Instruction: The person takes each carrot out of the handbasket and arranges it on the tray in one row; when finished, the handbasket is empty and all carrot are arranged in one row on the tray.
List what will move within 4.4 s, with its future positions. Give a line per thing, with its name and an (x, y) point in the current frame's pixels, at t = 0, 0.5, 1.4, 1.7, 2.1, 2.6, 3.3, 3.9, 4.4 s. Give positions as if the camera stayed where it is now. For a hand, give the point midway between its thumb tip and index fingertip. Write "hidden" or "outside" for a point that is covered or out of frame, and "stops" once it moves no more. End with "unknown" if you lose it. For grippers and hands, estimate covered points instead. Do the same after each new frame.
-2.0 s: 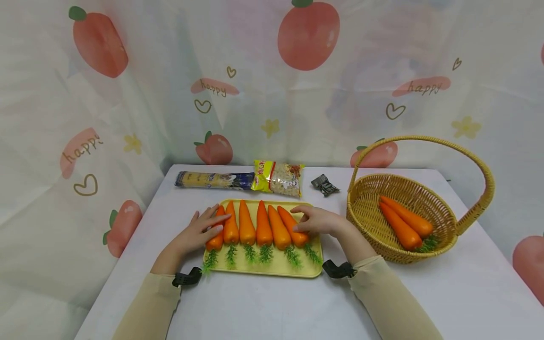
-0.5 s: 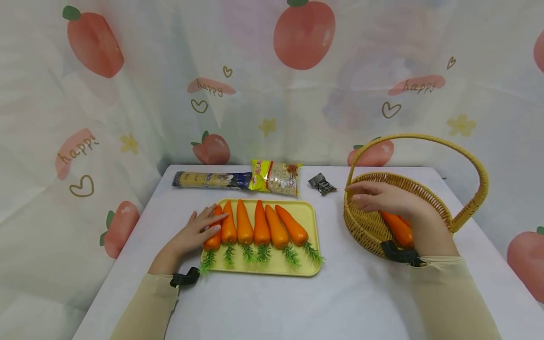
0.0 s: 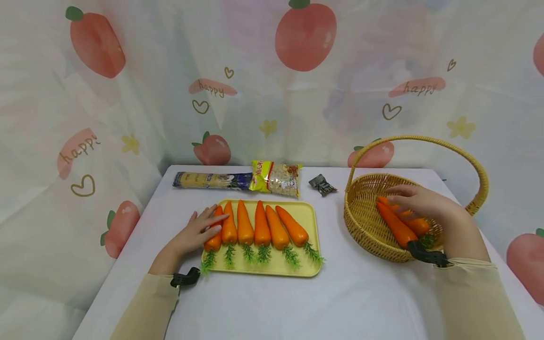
orange toy carrot: (398, 226) (398, 226) (376, 226) (370, 226) (369, 224) (371, 223) (379, 210) (369, 213) (342, 209)
right hand: (393, 196) (402, 207) (384, 212) (379, 213) (378, 218) (378, 220) (383, 205) (371, 203) (346, 202)

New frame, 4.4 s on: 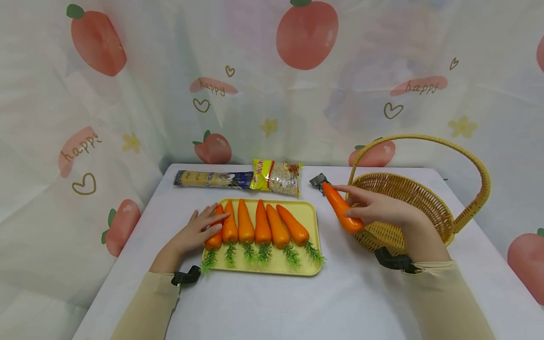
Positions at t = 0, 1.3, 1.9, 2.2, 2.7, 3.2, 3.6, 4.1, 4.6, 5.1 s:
orange toy carrot: (343, 209) (307, 218) stops
orange toy carrot: (408, 218) (408, 218) (408, 218) (408, 218) (408, 218) (408, 218) (408, 218) (407, 216) (406, 214) (388, 210)
right hand: (347, 202) (313, 211) (312, 211) (313, 210) (323, 203) (368, 191) (397, 188) (408, 203) (410, 210) (395, 205)

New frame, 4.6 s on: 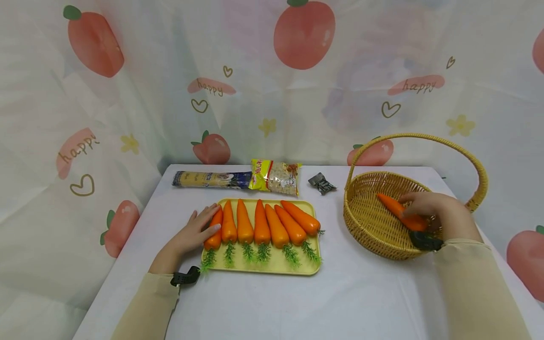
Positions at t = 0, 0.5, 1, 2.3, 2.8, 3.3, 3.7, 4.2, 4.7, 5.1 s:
orange toy carrot: (404, 212) (387, 209) (375, 212) (385, 200) (383, 200) (364, 209) (326, 207) (290, 208) (267, 213) (261, 216)
right hand: (409, 209) (393, 204) (384, 204) (391, 193) (389, 190) (370, 200) (334, 200) (298, 199) (275, 205) (268, 208)

